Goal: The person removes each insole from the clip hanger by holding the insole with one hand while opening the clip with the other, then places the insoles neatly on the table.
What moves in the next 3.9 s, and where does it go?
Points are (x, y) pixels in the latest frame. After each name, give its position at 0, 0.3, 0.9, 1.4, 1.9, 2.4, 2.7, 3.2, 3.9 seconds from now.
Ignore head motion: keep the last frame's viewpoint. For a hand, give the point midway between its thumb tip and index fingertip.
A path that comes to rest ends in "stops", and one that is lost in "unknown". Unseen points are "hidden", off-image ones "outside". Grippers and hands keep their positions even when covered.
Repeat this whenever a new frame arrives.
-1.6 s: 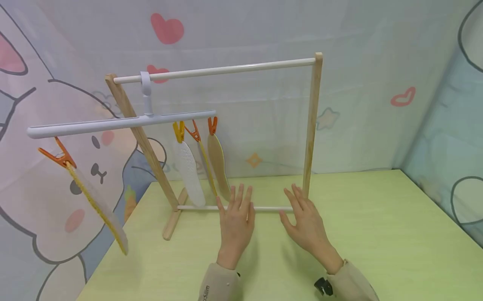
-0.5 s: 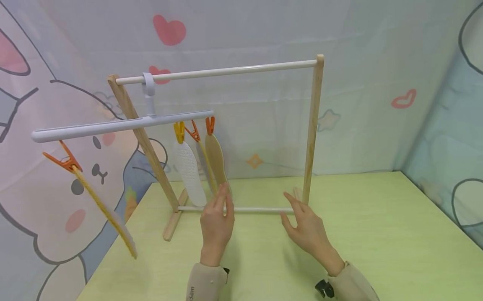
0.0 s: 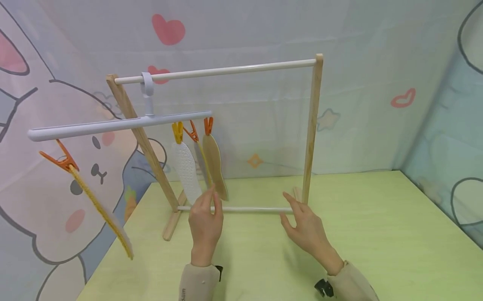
left hand: (217, 188) (214, 189) (208, 190) (193, 189) (180, 188) (165, 184) (149, 180) (111, 172) (69, 173)
right hand: (278, 201) (274, 204) (271, 206) (271, 206) (271, 207) (271, 209) (271, 210) stops

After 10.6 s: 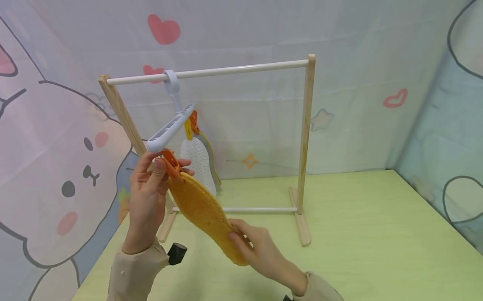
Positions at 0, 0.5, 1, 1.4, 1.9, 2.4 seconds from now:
yellow insole: (206, 217) (212, 219) (217, 224) (223, 224) (233, 224) (254, 220)
left hand: (171, 154) (171, 153) (170, 153) (162, 151) (142, 149) (141, 153)
right hand: (226, 225) (230, 226) (237, 226) (241, 225) (250, 226) (266, 222)

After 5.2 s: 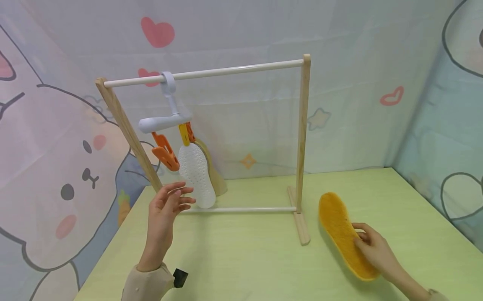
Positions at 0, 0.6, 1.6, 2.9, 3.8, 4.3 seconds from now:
yellow insole: (345, 236) (351, 245) (346, 251) stops
left hand: (185, 184) (186, 185) (185, 170) (179, 145) (181, 132) (187, 129)
right hand: (342, 226) (348, 231) (344, 230) (307, 220) (289, 221) (289, 220)

